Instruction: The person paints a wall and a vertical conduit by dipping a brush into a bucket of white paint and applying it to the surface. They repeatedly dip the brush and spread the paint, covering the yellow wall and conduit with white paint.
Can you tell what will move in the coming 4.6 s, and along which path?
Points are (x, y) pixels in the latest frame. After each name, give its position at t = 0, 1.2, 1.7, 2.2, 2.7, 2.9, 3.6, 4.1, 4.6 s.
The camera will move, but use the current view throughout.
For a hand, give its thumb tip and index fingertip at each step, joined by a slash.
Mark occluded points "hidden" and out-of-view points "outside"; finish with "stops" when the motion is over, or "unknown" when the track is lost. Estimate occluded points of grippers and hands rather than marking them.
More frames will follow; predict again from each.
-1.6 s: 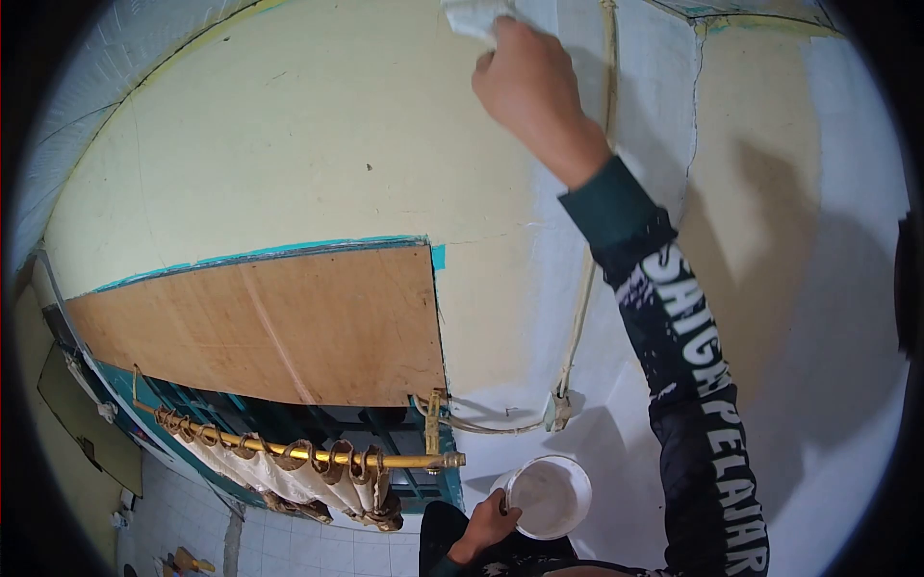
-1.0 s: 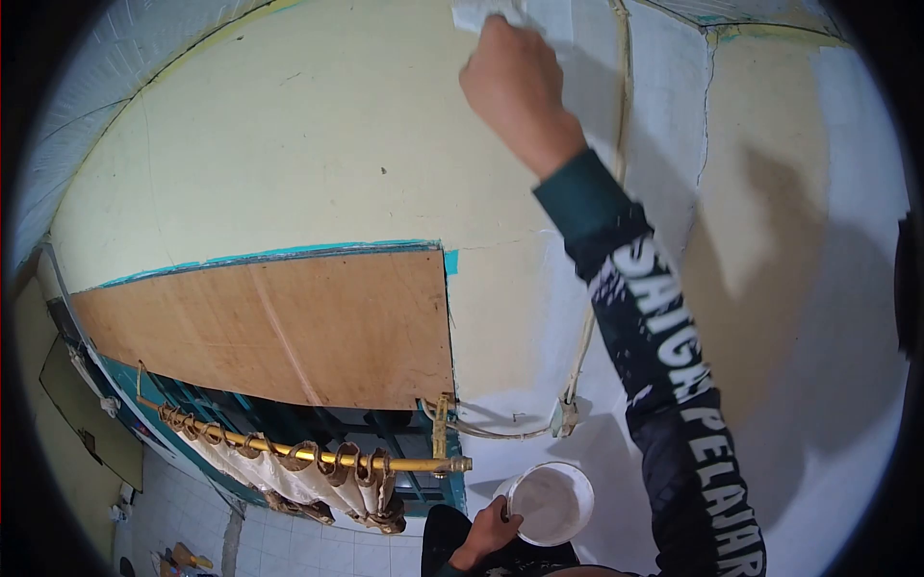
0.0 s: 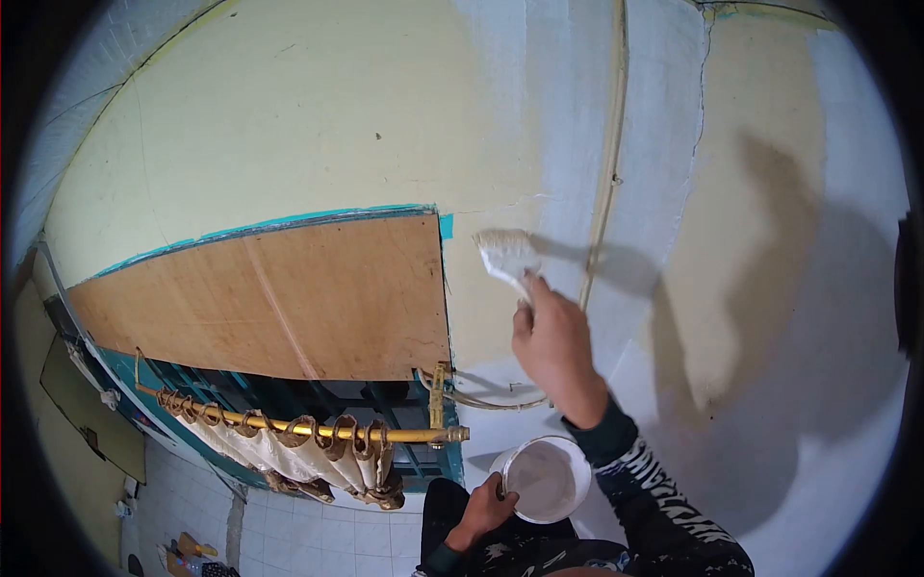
white paintbrush: (513, 265) (523, 346) (547, 115) (540, 244) (569, 238) (557, 161) (529, 397) (551, 318) (534, 310)
right hand: (524, 306)/(529, 272) (535, 362)/(537, 357) (580, 139)/(576, 138) (545, 299)/(547, 260) (584, 285)/(585, 257) (567, 210)/(569, 175) (531, 417)/(534, 407) (556, 337)/(556, 327) (532, 358)/(538, 326)

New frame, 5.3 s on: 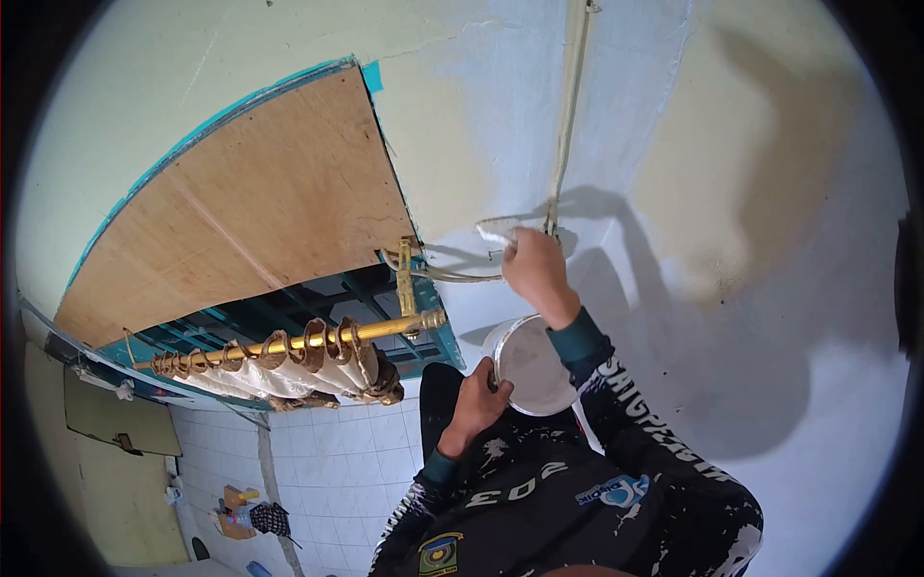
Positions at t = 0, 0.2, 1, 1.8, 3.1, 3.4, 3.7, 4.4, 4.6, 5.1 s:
white paintbrush: (504, 232) (505, 222) (499, 224) (509, 209) (572, 303) (549, 353) (544, 355) (551, 356) (561, 357) (578, 348)
right hand: (513, 248)/(516, 248) (519, 233)/(520, 228) (507, 263)/(508, 235) (517, 224)/(526, 207) (606, 330)/(598, 313) (563, 367)/(557, 351) (549, 364)/(549, 362) (568, 360)/(567, 366) (586, 359)/(580, 364) (611, 356)/(598, 361)

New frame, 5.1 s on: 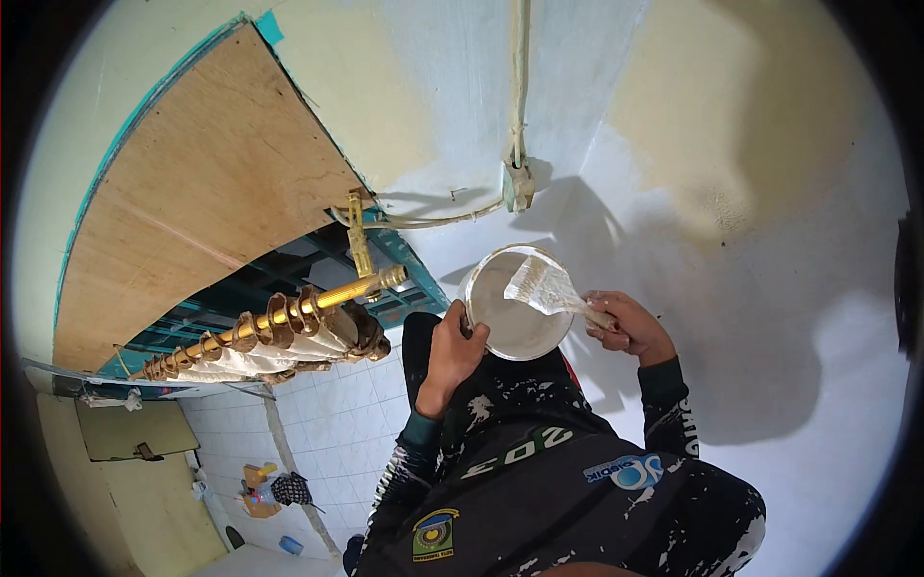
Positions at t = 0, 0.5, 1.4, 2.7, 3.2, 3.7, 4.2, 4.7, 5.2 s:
white paintbrush: (557, 294) (538, 294) hidden outside outside (417, 104) hidden (431, 75) outside
right hand: (595, 303)/(581, 308) (571, 307)/(564, 335) unknown

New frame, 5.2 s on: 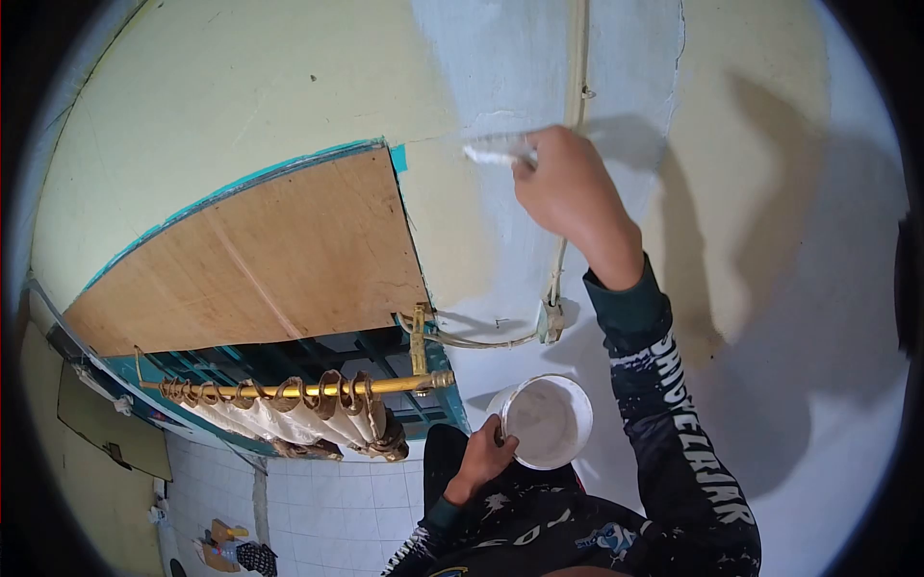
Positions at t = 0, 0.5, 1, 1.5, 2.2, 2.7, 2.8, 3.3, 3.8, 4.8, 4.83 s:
white paintbrush: (505, 150) (503, 115) (521, 250) (511, 80) (510, 258) (511, 281) (510, 268) (518, 167) (525, 319) (501, 200) (501, 215)
right hand: (530, 167)/(527, 168) (512, 168)/(515, 134) (531, 274)/(532, 262) (542, 94)/(536, 86) (516, 294)/(518, 275) (515, 298)/(522, 284) (517, 284)/(525, 269) (529, 210)/(532, 187) (532, 332)/(537, 326) (507, 245)/(510, 215) (506, 259)/(510, 230)

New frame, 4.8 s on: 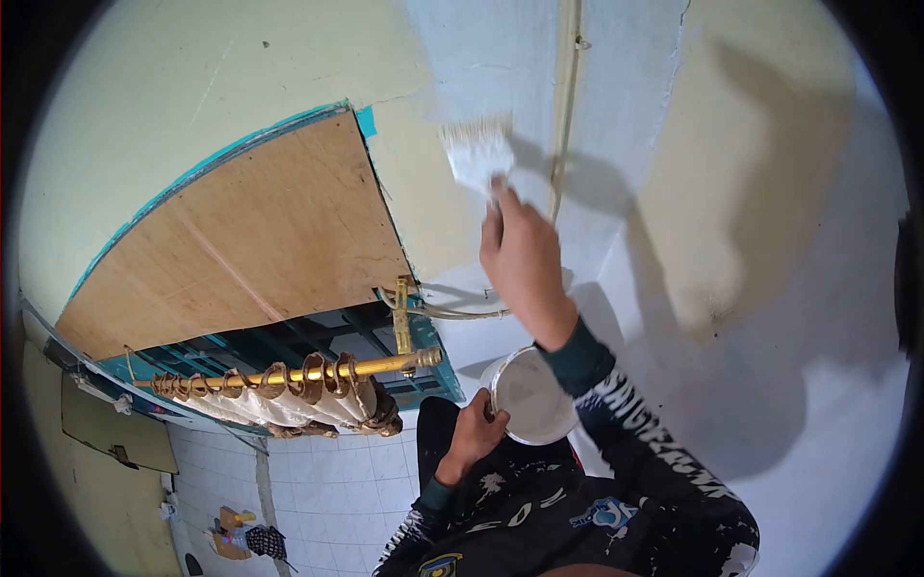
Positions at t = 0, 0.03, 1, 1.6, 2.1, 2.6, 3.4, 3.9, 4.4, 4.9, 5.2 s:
white paintbrush: (484, 163) (484, 180) (578, 337) hidden outside outside outside (527, 300) (546, 401) (522, 400) (530, 397)
right hand: (491, 213)/(495, 179) (492, 229)/(495, 196) (604, 364)/(598, 344) unknown

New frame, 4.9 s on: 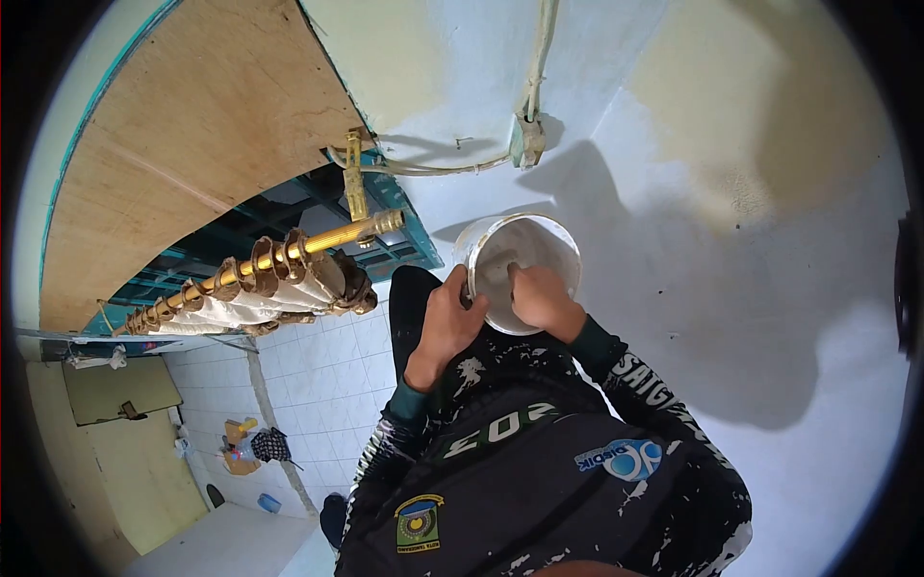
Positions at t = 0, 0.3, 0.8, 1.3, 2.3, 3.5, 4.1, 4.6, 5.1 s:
white paintbrush: (504, 271) (513, 268) (510, 270) (505, 277) (561, 263) hidden (401, 12) outside outside
right hand: (517, 289)/(515, 275) (526, 285)/(525, 279) (525, 290)/(525, 280) (517, 289)/(517, 278) (607, 278)/(592, 274) unknown

